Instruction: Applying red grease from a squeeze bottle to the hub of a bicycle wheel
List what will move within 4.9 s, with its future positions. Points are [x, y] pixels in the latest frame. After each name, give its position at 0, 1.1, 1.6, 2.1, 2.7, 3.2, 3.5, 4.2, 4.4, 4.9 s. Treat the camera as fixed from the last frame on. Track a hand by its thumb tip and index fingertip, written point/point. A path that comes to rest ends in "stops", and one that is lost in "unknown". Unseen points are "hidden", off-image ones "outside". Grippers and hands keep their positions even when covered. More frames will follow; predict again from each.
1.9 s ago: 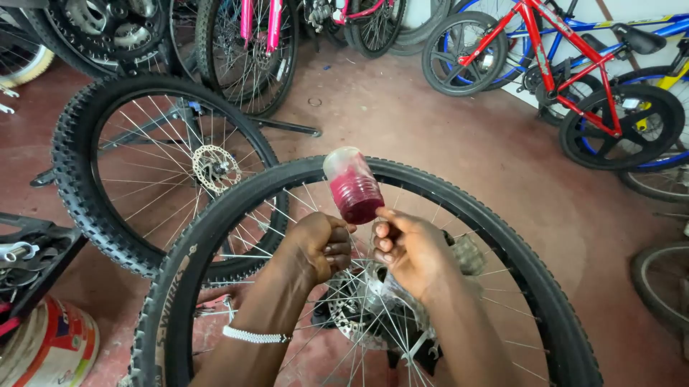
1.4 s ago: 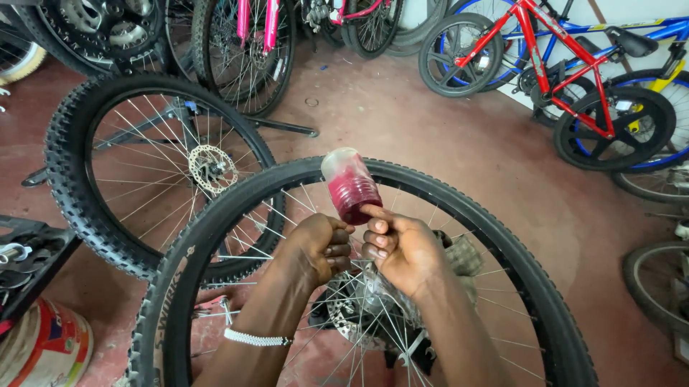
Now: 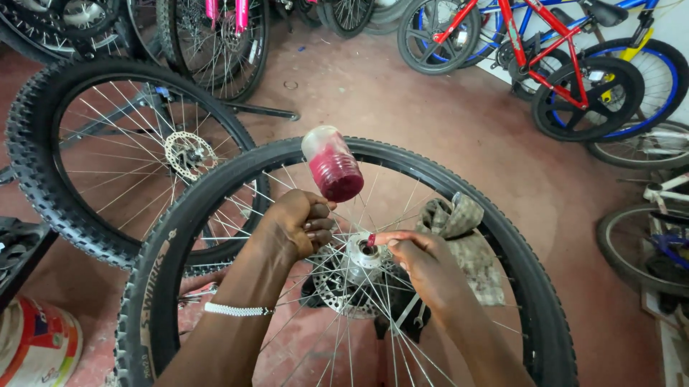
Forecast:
left hand: [324, 198]/[335, 203] [324, 199]/[332, 196] [323, 200]/[331, 198] [325, 200]/[331, 197] [328, 202]/[339, 206] [330, 204]/[338, 206] [328, 204]/[332, 203] [334, 206]/[338, 205] stops
right hand: [394, 246]/[374, 237] [388, 262]/[392, 216] [397, 254]/[393, 228] [403, 263]/[393, 213] [418, 238]/[381, 240] [408, 230]/[383, 251] [418, 244]/[394, 232] [347, 260]/[383, 252] [347, 250]/[351, 249] [416, 267]/[386, 253]

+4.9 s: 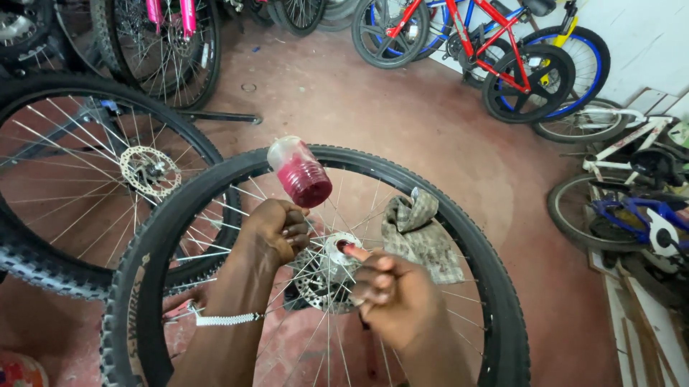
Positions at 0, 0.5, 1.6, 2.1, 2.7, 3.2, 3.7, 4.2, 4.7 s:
left hand: [299, 210]/[289, 210] [296, 213]/[298, 209] [295, 210]/[298, 209] [297, 199]/[287, 205] [302, 197]/[283, 208] [305, 203]/[299, 202] [300, 203]/[323, 202] [300, 200]/[330, 195] [306, 192]/[326, 195]
right hand: [379, 259]/[351, 248] [387, 242]/[390, 216] [379, 253]/[345, 245] [382, 237]/[348, 250] [373, 244]/[347, 258] [338, 244]/[325, 227] [322, 245]/[291, 214] [296, 237]/[295, 217] [287, 229]/[291, 217]

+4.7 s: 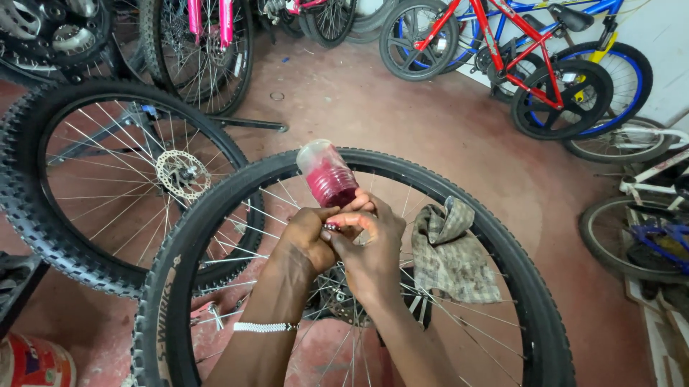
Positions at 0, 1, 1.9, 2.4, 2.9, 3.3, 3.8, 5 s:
left hand: [339, 197]/[358, 201] [338, 197]/[354, 199] [333, 206]/[349, 201] [334, 207]/[347, 205] [338, 216]/[323, 209] [341, 214]/[322, 210] [339, 215]/[321, 211] [330, 197]/[324, 212]
right hand: [323, 232]/[328, 221] [324, 229]/[329, 219] [369, 206]/[373, 197] [427, 207]/[406, 216] [391, 267]/[380, 256] [381, 273]/[377, 261] [409, 252]/[390, 233] [399, 172]/[359, 190]

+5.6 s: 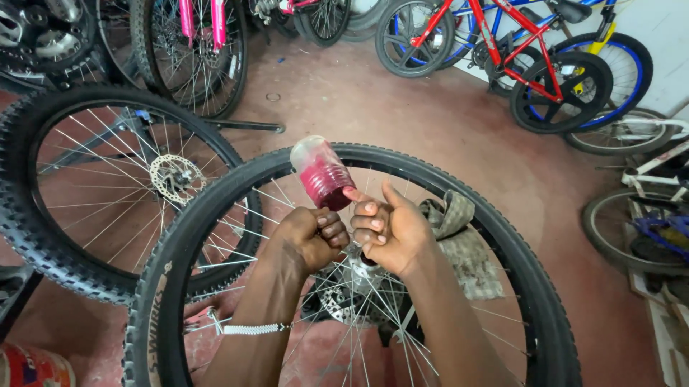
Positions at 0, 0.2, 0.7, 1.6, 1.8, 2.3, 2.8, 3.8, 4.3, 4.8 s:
left hand: [323, 206]/[317, 214] [322, 206]/[313, 214] [325, 217]/[317, 216] [279, 164]/[290, 178] [284, 174]/[295, 181] [286, 202]/[283, 204] [302, 200]/[292, 206] [312, 216]/[291, 217] [308, 213]/[294, 210] [305, 210]/[290, 206]
right hand: [390, 179]/[352, 191] [410, 175]/[371, 196] [403, 195]/[412, 202] [404, 186]/[412, 198] [404, 186]/[410, 197] [397, 206]/[393, 202] [401, 197]/[388, 209] [344, 210]/[331, 211] [404, 251]/[381, 236] [375, 300]/[371, 259]

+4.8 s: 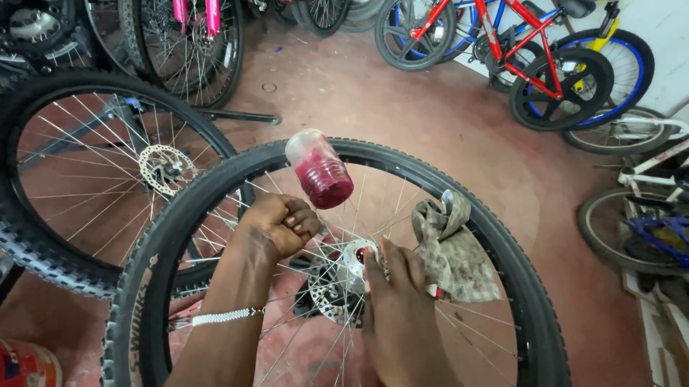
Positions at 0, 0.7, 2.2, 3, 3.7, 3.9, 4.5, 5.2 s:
left hand: [298, 207]/[282, 203] [296, 211]/[282, 206] [292, 199]/[320, 198] [296, 188]/[308, 197] [298, 205]/[291, 199] stops
right hand: [368, 300]/[366, 258] [352, 286]/[347, 261] [332, 235]/[302, 209] [281, 218]/[294, 210] [385, 266]/[372, 247] [392, 280]/[368, 249] [401, 277]/[361, 243] [401, 277]/[364, 252]

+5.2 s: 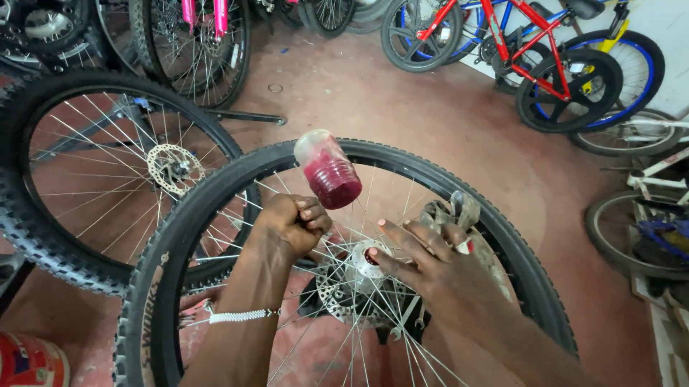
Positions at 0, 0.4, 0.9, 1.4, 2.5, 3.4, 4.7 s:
left hand: [310, 204]/[296, 200] [306, 207]/[296, 200] [311, 204]/[292, 202] [313, 199]/[313, 196] [313, 193]/[327, 203] [308, 202]/[301, 197] [305, 208]/[293, 202]
right hand: [411, 279]/[374, 253] [414, 246]/[385, 218] [358, 202]/[349, 192] [351, 196]/[342, 192] [333, 217]/[313, 206] [384, 197]/[390, 192] [397, 298]/[387, 262]

